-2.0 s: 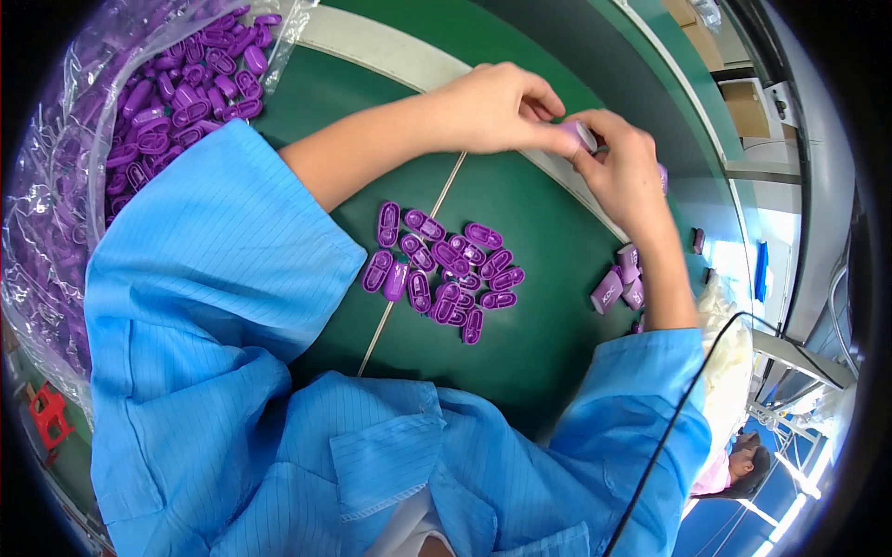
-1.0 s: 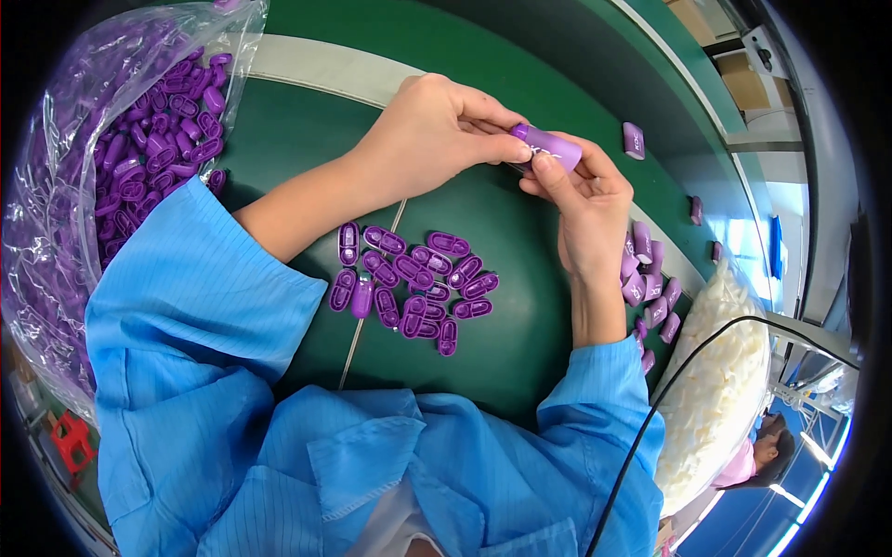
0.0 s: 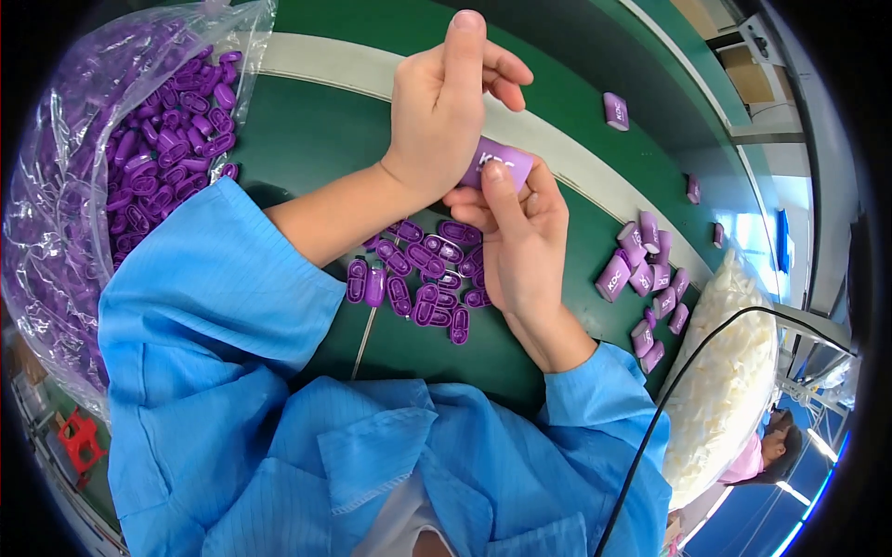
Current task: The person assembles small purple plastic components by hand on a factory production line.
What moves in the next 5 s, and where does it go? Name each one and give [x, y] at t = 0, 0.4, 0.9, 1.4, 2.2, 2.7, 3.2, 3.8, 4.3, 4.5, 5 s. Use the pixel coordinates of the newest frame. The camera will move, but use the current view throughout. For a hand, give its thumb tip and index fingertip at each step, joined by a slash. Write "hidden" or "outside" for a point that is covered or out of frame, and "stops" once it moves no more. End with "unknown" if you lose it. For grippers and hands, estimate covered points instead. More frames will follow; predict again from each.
light purple KDC housing: [503, 166] [481, 162] [491, 187] [518, 81] [327, 1] stops
light purple KDC housing: [616, 111] [616, 111] [616, 111] [616, 111] [539, 155] [542, 145] [555, 143] [552, 154] [553, 130] [521, 76] [485, 45]
light purple KDC housing: [693, 188] [693, 188] [693, 188] [693, 188] [693, 188] [693, 188] [693, 188] [693, 188] [693, 188] [662, 160] [602, 117]
dark purple oval cap: [472, 162] [462, 158] [469, 186] [488, 81] [402, 9] [402, 9] [402, 9] hidden hidden hidden hidden
dark purple oval cap: [365, 232] [365, 232] [365, 232] [365, 232] [387, 191] [513, 118] [514, 118] [520, 139] [524, 114] [500, 61] [464, 36]
left hand: [467, 18]/[521, 84] [507, 41]/[556, 130] [504, 69]/[523, 165] [509, 62]/[504, 71] [381, 194]/[409, 170] [511, 133]/[518, 108] [509, 140]/[524, 103] [512, 153]/[520, 129] [520, 129]/[527, 94] [499, 61]/[494, 45] [429, 180]/[435, 166]
right hand: [496, 163]/[484, 157] [493, 149]/[477, 175] [494, 178]/[475, 195] [513, 80]/[502, 98] [547, 157]/[529, 144] [547, 146]/[539, 129] [553, 150]/[553, 124] [542, 163]/[551, 139] [541, 135]/[556, 117] [560, 74]/[570, 68] [594, 110]/[613, 102]

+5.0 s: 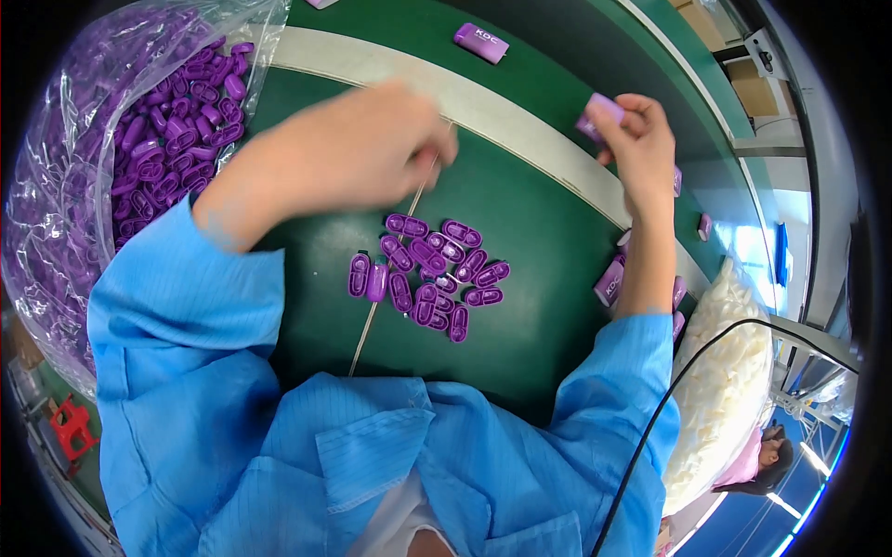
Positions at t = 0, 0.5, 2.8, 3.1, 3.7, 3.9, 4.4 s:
light purple KDC housing: [599, 117] [534, 158] [538, 163] [532, 163] [529, 157] [497, 175] [470, 184]
dark purple oval cap: [406, 226] [504, 150] [508, 150] [504, 146] [500, 140] [470, 171] [451, 182]
left hand: [425, 177]/[431, 163] [501, 156]/[499, 145] [506, 157]/[513, 145] [505, 159]/[511, 147] [501, 157]/[506, 139] [504, 78]/[515, 134] [474, 67]/[489, 164]
right hand: [591, 110]/[612, 102] [533, 153]/[521, 142] [531, 168]/[526, 157] [525, 167]/[519, 157] [518, 165]/[529, 147] [513, 166]/[499, 160] [464, 178]/[455, 166]

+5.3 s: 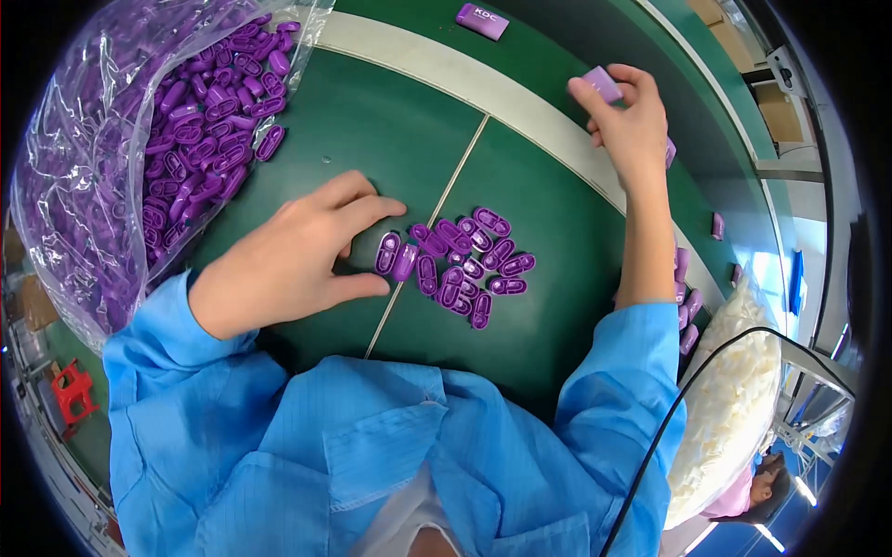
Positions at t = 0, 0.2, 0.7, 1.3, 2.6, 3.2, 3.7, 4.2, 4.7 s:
light purple KDC housing: [599, 86] [533, 169] [575, 130] [565, 137] [564, 141] [557, 141] [526, 54] [472, 16] [472, 16]
light purple KDC housing: [670, 150] [670, 150] [670, 150] [670, 150] [670, 150] [670, 150] [670, 150] [572, 82] [579, 141]
dark purple oval cap: [386, 252] [430, 200] [524, 117] [532, 120] [535, 124] [526, 125] [503, 38] [454, 9] [454, 9]
dark purple oval cap: [404, 262] [449, 215] [499, 168] [499, 168] [499, 168] [499, 168] [499, 168] [499, 168] [537, 121]
dark purple oval cap: [428, 240] [468, 208] [524, 161] stops
dark purple oval cap: [453, 235] [482, 218] [534, 185] stops
dark purple oval cap: [491, 221] [500, 222] [535, 210] stops
left hand: [383, 264]/[405, 204] [426, 222]/[445, 177] [531, 137]/[541, 109] [526, 136]/[533, 112] [528, 138]/[534, 129] [520, 146]/[525, 118] [503, 45]/[494, 36] [508, 178]/[523, 105] [537, 135]/[540, 123]
right hand: [570, 85]/[599, 76] [526, 157]/[513, 156] [579, 121]/[566, 115] [552, 143]/[556, 124] [554, 146]/[555, 130] [541, 150]/[553, 133] [579, 62]/[581, 67] [565, 84]/[593, 78] [588, 141]/[576, 132]

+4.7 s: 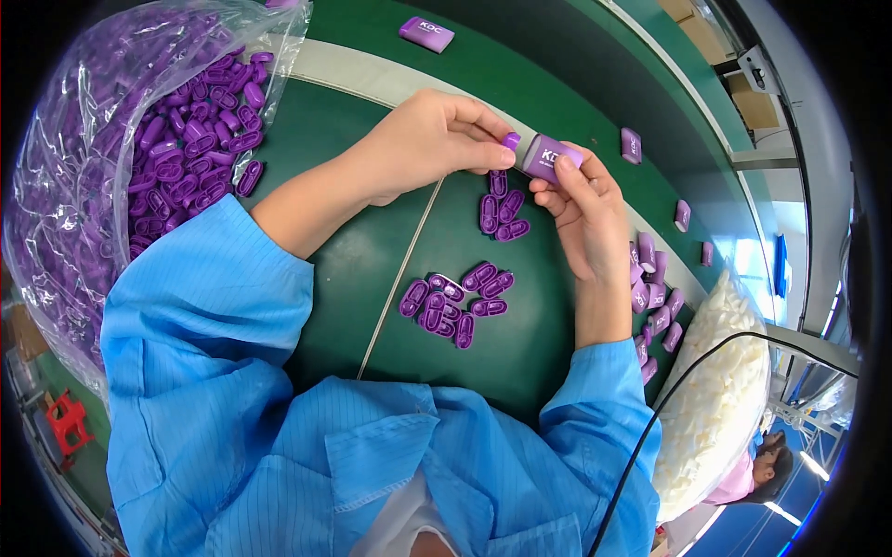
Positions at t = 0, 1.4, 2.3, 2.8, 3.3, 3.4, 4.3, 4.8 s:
light purple KDC housing: [552, 160] [551, 185] [526, 124] [437, 37] stops
light purple KDC housing: [630, 145] [630, 145] [630, 145] [570, 89] [545, 165] [541, 163] [539, 179] [549, 166]
dark purple oval cap: [510, 142] [526, 158] [511, 107] [421, 29] [421, 29] [421, 29] hidden hidden
dark purple oval cap: [498, 182] [498, 182] [498, 182] [498, 182] [511, 152] [509, 150] [512, 165] [523, 155]
left hand: [511, 156]/[514, 142] [516, 171]/[525, 152] [515, 111]/[503, 105] [498, 154]/[476, 130] [506, 167]/[509, 141] [507, 167]/[514, 145] [514, 185]/[508, 176] [509, 174]/[525, 140]
right hand: [562, 157]/[549, 148] [549, 190]/[552, 169] [548, 113]/[541, 108] [561, 92]/[582, 79] [541, 168]/[541, 153] [536, 167]/[539, 151] unknown

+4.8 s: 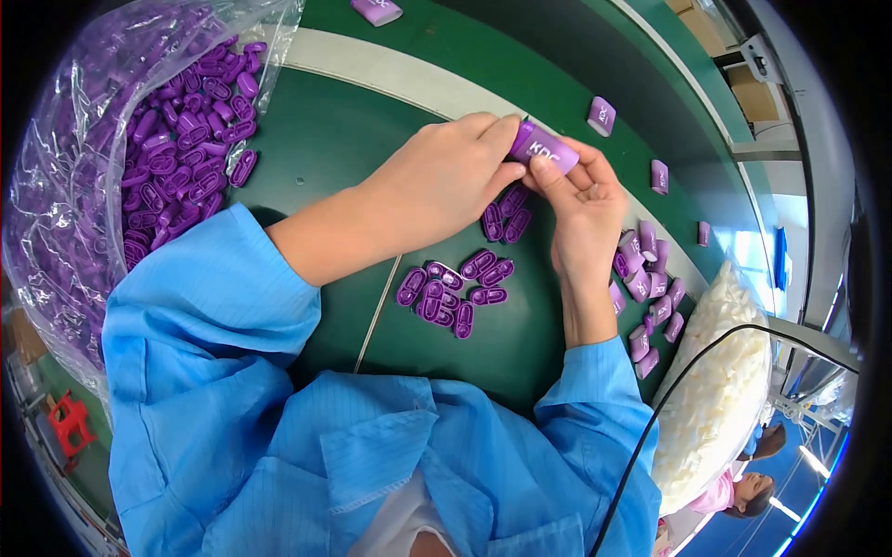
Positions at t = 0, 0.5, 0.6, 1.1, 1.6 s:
light purple KDC housing: [548, 150] [539, 151] [549, 119] [485, 43] [485, 43]
light purple KDC housing: [601, 116] [601, 116] [601, 116] [582, 111] [555, 164]
dark purple oval cap: [521, 139] [516, 138] [522, 105] [467, 34] [467, 34]
dark purple oval cap: [492, 223] [492, 223] [492, 223] [492, 223] [491, 156]
left hand: [507, 160]/[523, 125] [498, 155]/[508, 123] [516, 118]/[521, 94] [496, 132]/[523, 110] [489, 170]/[504, 143]
right hand: [539, 156]/[547, 136] [523, 157]/[536, 135] [535, 124]/[545, 106] [573, 102]/[593, 100] [558, 164]/[552, 150]

